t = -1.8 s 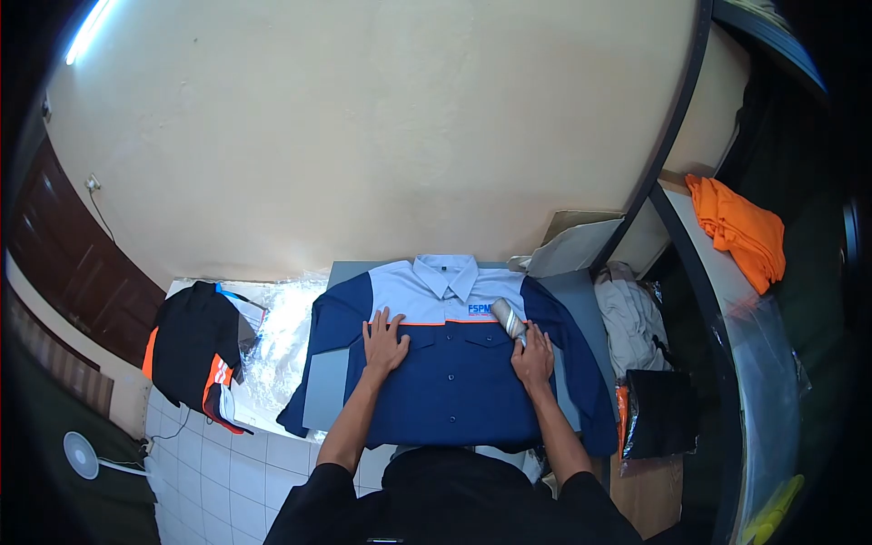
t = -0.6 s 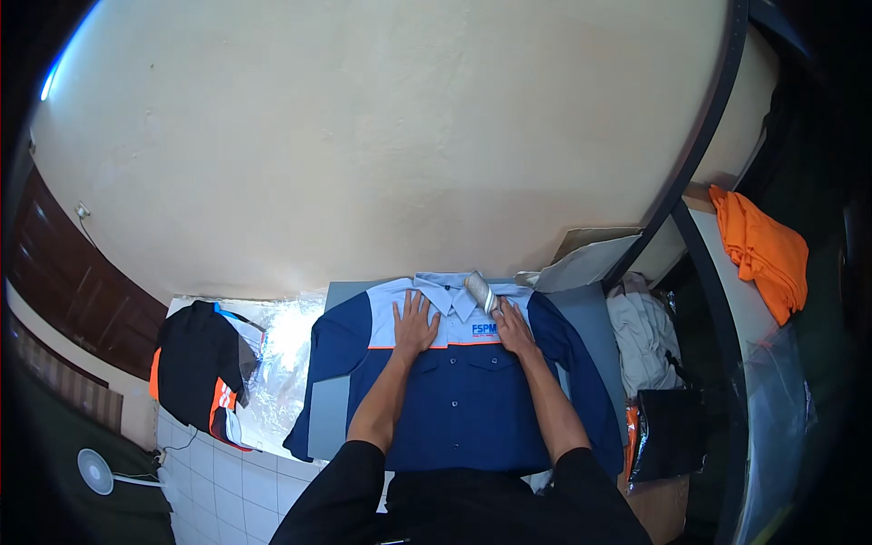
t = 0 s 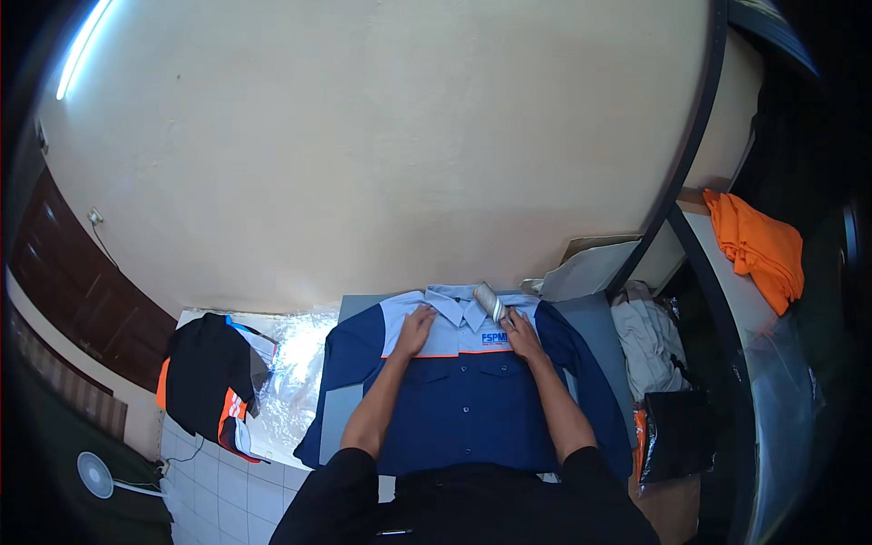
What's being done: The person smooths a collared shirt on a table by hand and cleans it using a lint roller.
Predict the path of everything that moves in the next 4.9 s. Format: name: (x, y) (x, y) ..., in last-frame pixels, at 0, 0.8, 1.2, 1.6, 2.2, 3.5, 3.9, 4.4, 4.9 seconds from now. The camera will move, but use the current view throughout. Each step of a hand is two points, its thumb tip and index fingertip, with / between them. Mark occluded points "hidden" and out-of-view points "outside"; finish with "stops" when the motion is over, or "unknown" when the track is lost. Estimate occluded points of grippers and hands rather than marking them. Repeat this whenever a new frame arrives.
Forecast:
lint roller: (493, 307) (493, 351) (494, 362) (494, 362) (500, 352) (431, 370) (414, 439) (394, 398) (393, 469)
left hand: (434, 318)/(435, 310) (387, 344)/(379, 326) (388, 345)/(379, 327) (388, 344)/(379, 327) (388, 344)/(379, 327) (427, 325)/(429, 319) (418, 315)/(425, 307) (389, 330)/(374, 310) (386, 328)/(374, 311)
right hand: (501, 321)/(509, 309) (487, 361)/(490, 355) (537, 512)/outside (518, 498)/outside (512, 343)/(514, 335) (447, 383)/(452, 376) (436, 443)/(436, 434) (412, 409)/(413, 400) (416, 468)/(413, 460)

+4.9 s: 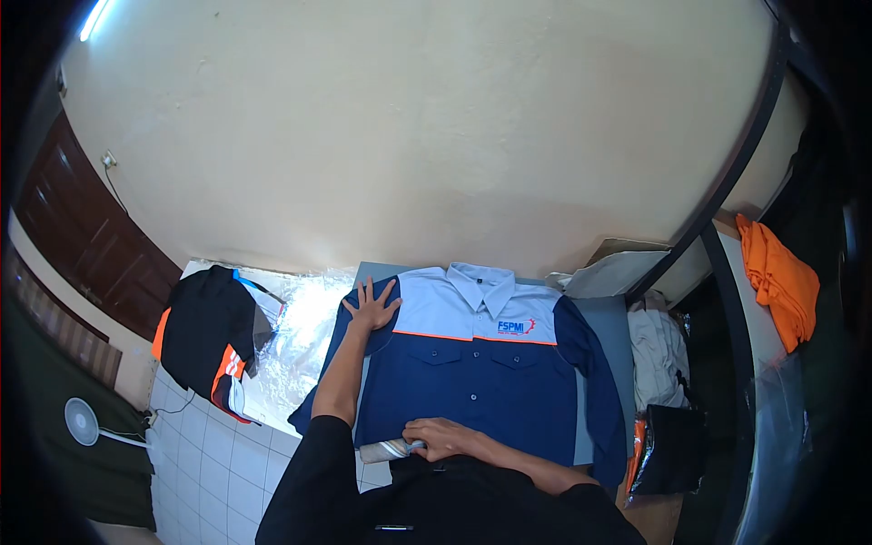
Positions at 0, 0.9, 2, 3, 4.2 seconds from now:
lint roller: (392, 450) (492, 355) (529, 377) (535, 370) (423, 344)
right hand: (416, 451)/(414, 441) (508, 369)/(514, 363) (532, 397)/(540, 398) (533, 389)/(542, 392) (436, 361)/(444, 356)

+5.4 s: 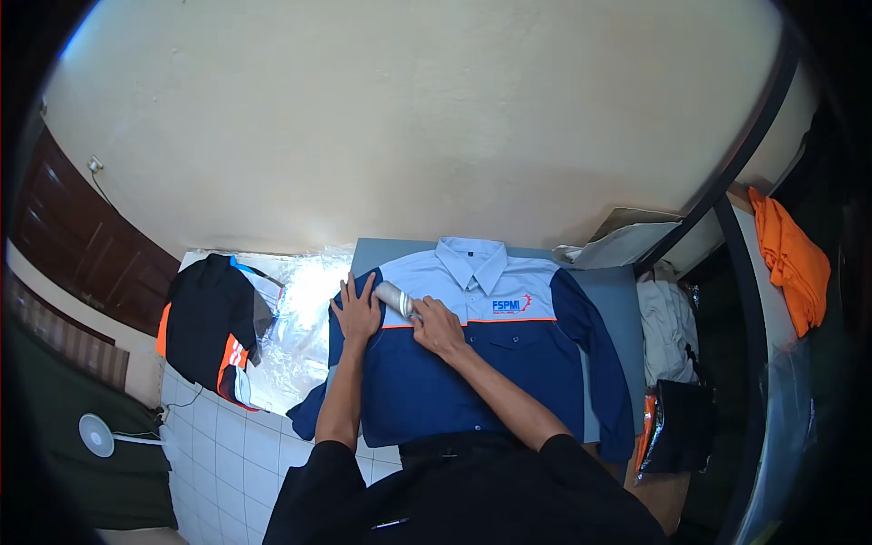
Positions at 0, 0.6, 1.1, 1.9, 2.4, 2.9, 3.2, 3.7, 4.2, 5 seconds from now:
navy and light blue collared shirt: (470, 350) (470, 350) (470, 350) (470, 350) (468, 352) (465, 367) stops
lint roller: (399, 302) (416, 288) (407, 278) (549, 299) (538, 334) (546, 319) (547, 322) (521, 311) (519, 299) (561, 311)
left hand: (376, 294)/(372, 274) (375, 293)/(371, 274) (373, 293)/(368, 273) (374, 290)/(366, 269) (509, 340)/(514, 314) (518, 312)/(525, 295) (519, 295)/(523, 279) (490, 282)/(498, 263) stops
right hand: (417, 318)/(419, 308) (426, 304)/(431, 297) (414, 293)/(422, 289) (548, 319)/(558, 319) (538, 353)/(547, 356) (542, 339)/(552, 343) (545, 340)/(555, 343) (521, 330)/(532, 328) (521, 317)/(531, 317) (556, 331)/(566, 332)

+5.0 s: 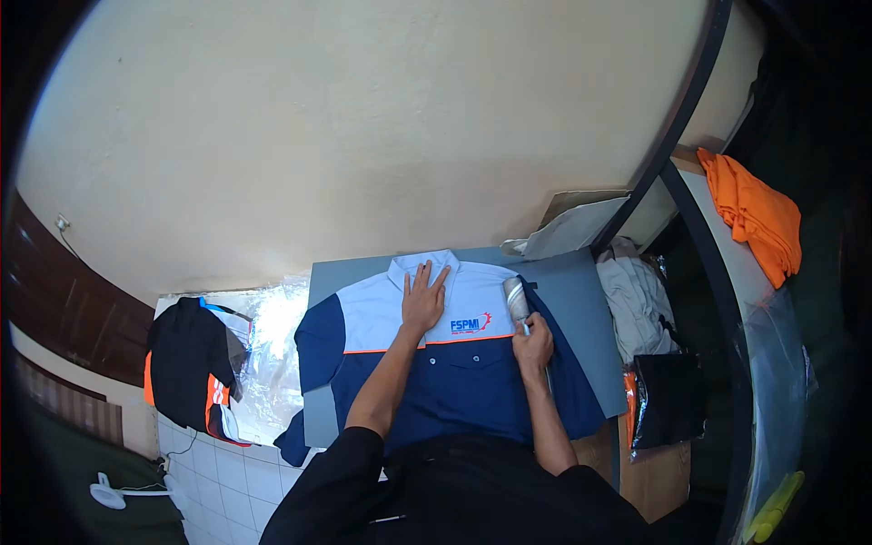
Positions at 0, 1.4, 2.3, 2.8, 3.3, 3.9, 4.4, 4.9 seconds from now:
navy and light blue collared shirt: (433, 371) (438, 352) (442, 351) (444, 367) (445, 361) (447, 334) stops
lint roller: (518, 305) (470, 381) (519, 343) (524, 362) (486, 343) (484, 295) (484, 291) (411, 358)
left hand: (443, 289)/(447, 266) (411, 305)/(404, 282) unknown
right hand: (516, 325)/(527, 325) (485, 396)/(491, 382) (513, 368)/(538, 350) (523, 387)/(540, 373) (496, 360)/(497, 333) (489, 313)/(495, 290) (488, 308)/(493, 284) (429, 368)/(429, 357)

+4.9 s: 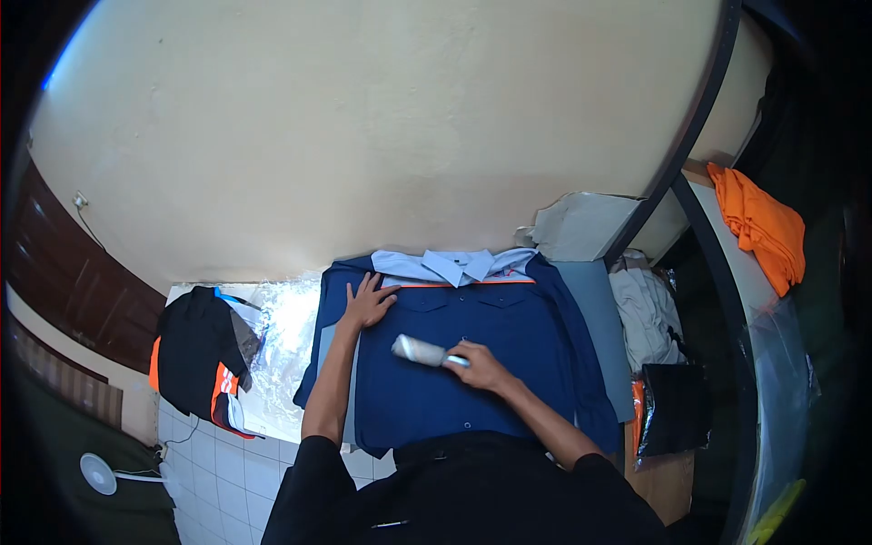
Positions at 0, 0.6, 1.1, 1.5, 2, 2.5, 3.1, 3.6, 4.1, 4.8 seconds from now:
lint roller: (428, 354) (387, 346) (376, 393) (376, 373) (430, 333) (420, 427) (399, 432) (464, 313) (447, 429) (494, 311)
left hand: (395, 297)/(397, 285) (383, 280)/(383, 276) (378, 279)/(383, 276) (375, 276)/(383, 275) (412, 285)/(416, 286) (412, 280)/(406, 287) (409, 271)/(420, 284) (435, 290)/(439, 291) (438, 294)/(438, 290) (444, 299)/(459, 294)
right hand: (445, 364)/(446, 354) (406, 354)/(409, 347) (398, 399)/(400, 391) (392, 379)/(394, 370) (449, 344)/(454, 337) (442, 429)/(441, 418) (422, 433)/(421, 423) (479, 324)/(486, 319) (470, 429)/(469, 420) (511, 322)/(513, 311)

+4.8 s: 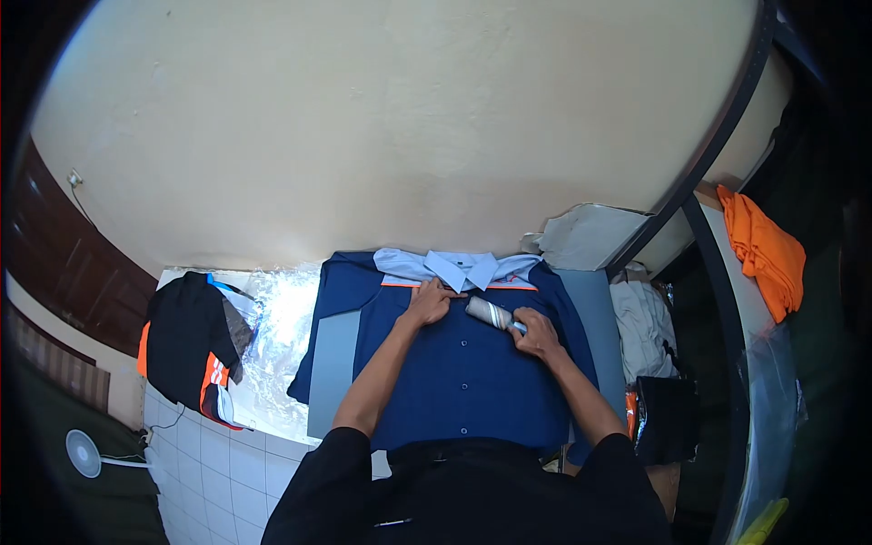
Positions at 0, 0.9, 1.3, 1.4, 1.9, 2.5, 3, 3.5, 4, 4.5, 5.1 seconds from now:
lint roller: (496, 316) (500, 344) (550, 311) (555, 307) (534, 309) (512, 319) (538, 316) (529, 312) (526, 299) (493, 322) (492, 329)
left hand: (445, 301)/(461, 296) (461, 304)/(457, 296) (463, 310)/(458, 289) (460, 309)/(453, 286) (465, 306)/(451, 284) (468, 294)/(451, 277) (474, 307)/(478, 285) (476, 305)/(477, 283) (487, 310)/(481, 285) (467, 307)/(467, 286) (435, 300)/(431, 282)
right hand: (512, 328)/(516, 318) (509, 363)/(518, 358) (552, 328)/(560, 331) (558, 322)/(566, 327) (539, 325)/(549, 327) (515, 336)/(524, 341) (536, 333)/(542, 340) (529, 326)/(536, 334) (527, 309)/(531, 320) (495, 339)/(505, 343) (493, 348)/(503, 352)

